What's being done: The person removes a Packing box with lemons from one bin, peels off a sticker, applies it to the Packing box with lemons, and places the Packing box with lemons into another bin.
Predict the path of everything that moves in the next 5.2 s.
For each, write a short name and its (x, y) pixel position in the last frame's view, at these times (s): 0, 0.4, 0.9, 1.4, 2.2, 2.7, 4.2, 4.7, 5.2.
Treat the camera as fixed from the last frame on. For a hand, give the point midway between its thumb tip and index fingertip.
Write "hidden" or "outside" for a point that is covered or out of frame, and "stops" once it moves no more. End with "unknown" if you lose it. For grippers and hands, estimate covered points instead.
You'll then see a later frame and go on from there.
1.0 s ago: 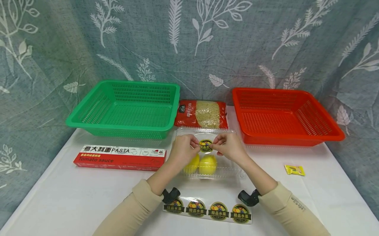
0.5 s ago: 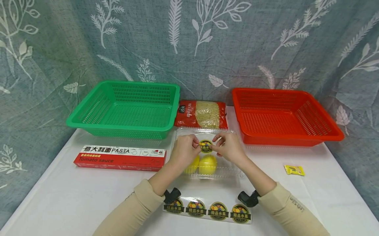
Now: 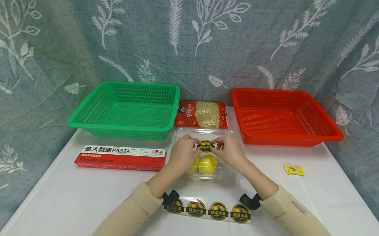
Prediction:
left hand: (192, 146) (190, 148) (185, 146) (179, 145) (171, 142) (171, 141) (172, 139) stops
right hand: (202, 146) (204, 151) (207, 148) (210, 146) (219, 145) (232, 143) (264, 142) (273, 139) (276, 139)

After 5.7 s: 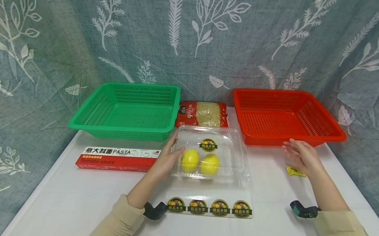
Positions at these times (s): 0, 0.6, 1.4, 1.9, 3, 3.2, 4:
clear plastic packing box with lemons: (209, 154) (211, 153) (212, 146) (221, 135) (240, 121) (245, 119) (260, 114)
round black and gold fruit sticker: (209, 145) (210, 144) (211, 137) (219, 126) (238, 112) (243, 110) (257, 104)

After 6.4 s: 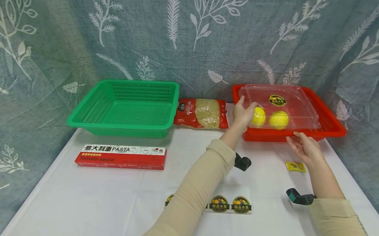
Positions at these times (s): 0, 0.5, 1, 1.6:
clear plastic packing box with lemons: (280, 109) (275, 111) (274, 113) (272, 113)
round black and gold fruit sticker: (277, 100) (276, 104) (275, 107) (274, 108)
left hand: (239, 99) (240, 102) (242, 104) (244, 105)

